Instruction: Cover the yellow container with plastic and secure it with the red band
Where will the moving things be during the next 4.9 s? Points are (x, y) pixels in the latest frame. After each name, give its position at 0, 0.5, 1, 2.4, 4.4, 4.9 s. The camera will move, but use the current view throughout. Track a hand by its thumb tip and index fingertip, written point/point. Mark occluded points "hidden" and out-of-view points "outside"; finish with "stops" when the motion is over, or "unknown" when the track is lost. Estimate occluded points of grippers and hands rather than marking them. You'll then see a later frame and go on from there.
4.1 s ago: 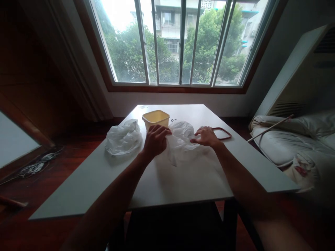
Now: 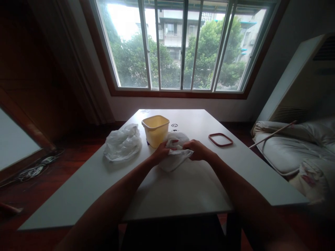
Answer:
left hand: (177, 150)/(178, 141) (180, 161)/(181, 160) (176, 155)/(178, 155) (176, 161)/(177, 158) unknown
right hand: (187, 156)/(184, 154) (181, 154)/(177, 152) (182, 150)/(180, 148) (180, 147)/(179, 143) (182, 152)/(179, 149) (182, 152)/(180, 145)

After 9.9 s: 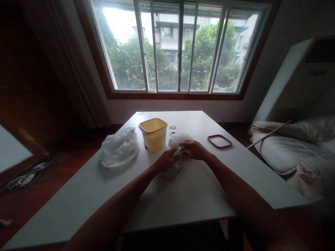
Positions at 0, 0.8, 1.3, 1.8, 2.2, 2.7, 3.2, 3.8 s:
yellow plastic container: (153, 134) (153, 134) (153, 134) (153, 134) (153, 134) (151, 133) (170, 138) (185, 133)
filled white plastic bag: (178, 149) (182, 147) (174, 148) (178, 154) (193, 128) (199, 127) (208, 125) (208, 125)
left hand: (180, 156)/(182, 151) (175, 149)/(175, 152) (166, 144)/(168, 142) (176, 149)/(179, 146) (163, 141)/(163, 129) (152, 137)/(150, 129) (166, 142)/(164, 133) (159, 149)/(154, 147)
right hand: (184, 151)/(179, 144) (187, 140)/(188, 140) (181, 152)/(182, 150) (181, 153)/(180, 151) (199, 122)/(199, 121) unknown

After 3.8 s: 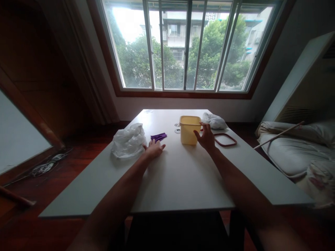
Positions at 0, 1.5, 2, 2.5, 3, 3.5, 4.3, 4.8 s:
yellow plastic container: (190, 130) (184, 126) (184, 126) (183, 131) (176, 135) (184, 141) (189, 146) (188, 143)
purple cloth: (159, 137) (180, 151) (188, 139) (188, 146) (185, 149) (189, 148) hidden hidden
left hand: (165, 144)/(160, 142) (178, 143)/(181, 141) (180, 146)/(182, 141) (176, 147)/(163, 128) (176, 148)/(164, 126) (178, 151)/(178, 132) (185, 154)/(186, 138) (184, 153)/(184, 135)
right hand: (195, 130)/(199, 123) (182, 145)/(183, 146) (189, 133)/(188, 132) (189, 139)/(190, 138) (188, 141)/(190, 142) (188, 147)/(184, 147) (182, 158)/(176, 147) (182, 156)/(181, 152)

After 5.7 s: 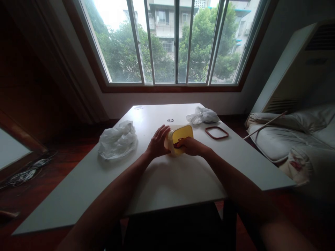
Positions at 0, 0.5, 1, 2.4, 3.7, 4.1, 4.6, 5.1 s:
purple cloth: (178, 144) (178, 146) (178, 148) (179, 147) (184, 134) (184, 138) (184, 144) (184, 141)
left hand: (173, 148)/(170, 128) (173, 148)/(171, 129) (172, 147)/(168, 127) (173, 148)/(171, 129) (173, 148)/(174, 129) (178, 151)/(178, 132) stops
right hand: (182, 149)/(174, 150) (180, 150)/(176, 153) (181, 149)/(172, 150) (181, 151)/(173, 152) (182, 141)/(176, 136) (178, 153)/(175, 140) (182, 150)/(177, 150) (177, 153)/(177, 152)

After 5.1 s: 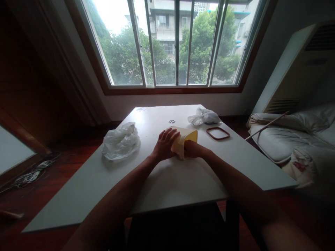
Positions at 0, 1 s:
purple cloth: (186, 142) (184, 134)
right hand: (180, 153)/(179, 152) (184, 140)/(182, 132)

